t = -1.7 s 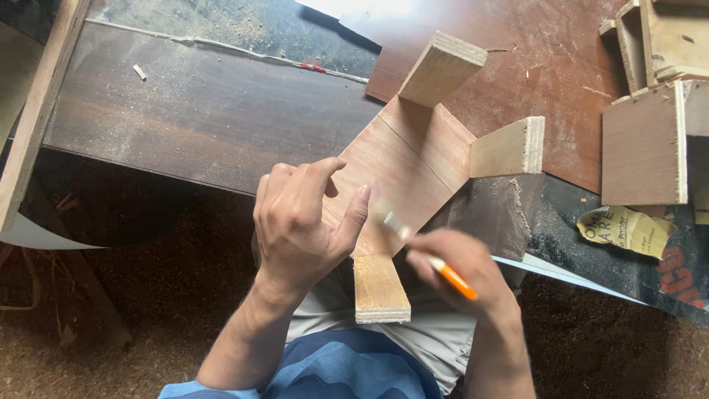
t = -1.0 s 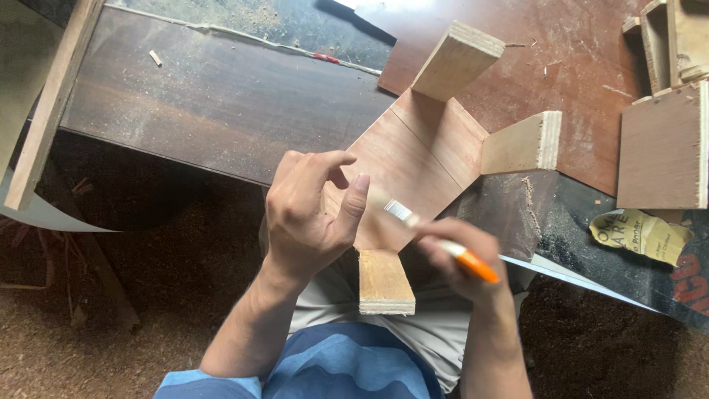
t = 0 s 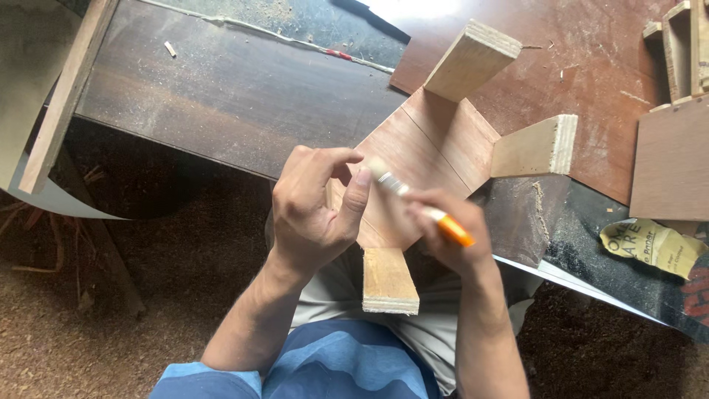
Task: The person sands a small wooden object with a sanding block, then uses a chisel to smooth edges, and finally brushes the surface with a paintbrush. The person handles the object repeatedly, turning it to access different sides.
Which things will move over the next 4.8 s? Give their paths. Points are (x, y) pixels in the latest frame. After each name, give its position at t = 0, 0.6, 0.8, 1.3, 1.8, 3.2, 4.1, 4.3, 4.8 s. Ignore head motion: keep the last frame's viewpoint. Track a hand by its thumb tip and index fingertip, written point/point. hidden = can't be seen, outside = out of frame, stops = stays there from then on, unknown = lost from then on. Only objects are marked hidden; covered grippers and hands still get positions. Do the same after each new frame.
paintbrush with orange and white handle: (419, 204) (412, 195) (414, 200) (402, 218) (423, 194) (488, 223) (535, 218) (529, 233) (449, 213)
right hand: (409, 225)/(403, 211) (404, 211)/(393, 193) (401, 209)/(394, 191) (398, 227)/(382, 215) (417, 212)/(404, 202) (477, 233)/(479, 231) (516, 206)/(512, 218) (516, 205)/(512, 209) (444, 203)/(450, 186)

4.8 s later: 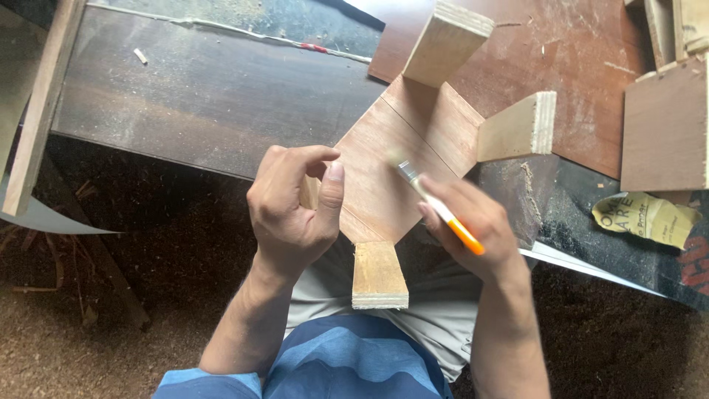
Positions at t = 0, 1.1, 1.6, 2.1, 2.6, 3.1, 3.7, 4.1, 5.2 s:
small four-legged plywood stool: (399, 160) (395, 157) (394, 154) (398, 162) (394, 169) (396, 162) (405, 138) (403, 133) (401, 131)
paintbrush with orange and white handle: (435, 204) (394, 139) (456, 129) (485, 141) (432, 106) (525, 115) (397, 127) (390, 141) (383, 140)
left hand: (337, 160)/(335, 153) (340, 163)/(335, 152) (339, 166)/(334, 153) (337, 168)/(334, 156) (339, 169)/(329, 156) (309, 152)/(322, 133) (231, 77)/(301, 63) (269, 82)/(299, 69) (279, 89)/(300, 73)
right hand: (430, 193)/(435, 176) (394, 154)/(413, 129) (424, 150)/(451, 117) (439, 180)/(455, 137) (432, 111)/(457, 83) (495, 117)/(513, 93) (399, 141)/(392, 111) (396, 136)/(376, 124) (379, 158)/(374, 138)

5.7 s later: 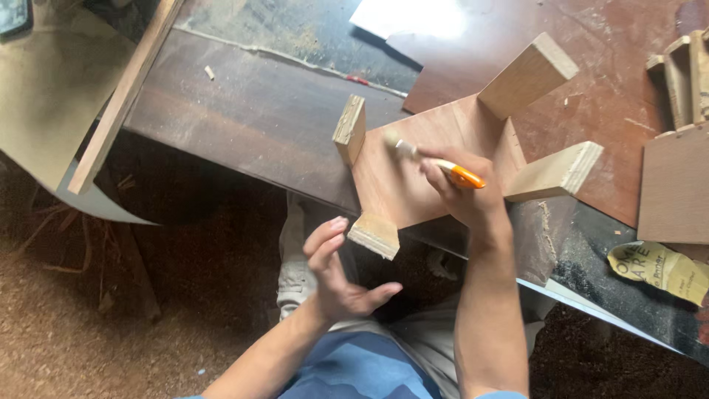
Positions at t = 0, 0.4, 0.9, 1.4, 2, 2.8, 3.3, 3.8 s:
small four-legged plywood stool: (434, 161) (432, 160) (424, 159) (423, 162) (422, 161) (420, 166) (418, 161) (429, 170)
paintbrush with orange and white handle: (434, 160) (421, 195) (405, 197) (413, 190) (414, 193) (431, 219) (438, 222) (481, 245)
left hand: (396, 287)/(337, 237) (386, 246)/(340, 217) (356, 224)/(317, 181) (355, 227)/(314, 184) (357, 229)/(314, 186) (361, 231)/(317, 189) (366, 232)/(320, 191) (391, 262)/(356, 239)
right hand: (422, 178)/(415, 164) (411, 189)/(403, 178) (405, 185)/(393, 189) (406, 183)/(392, 190) (417, 188)/(396, 193) (426, 210)/(412, 215) (427, 203)/(422, 217) (466, 228)/(463, 232)

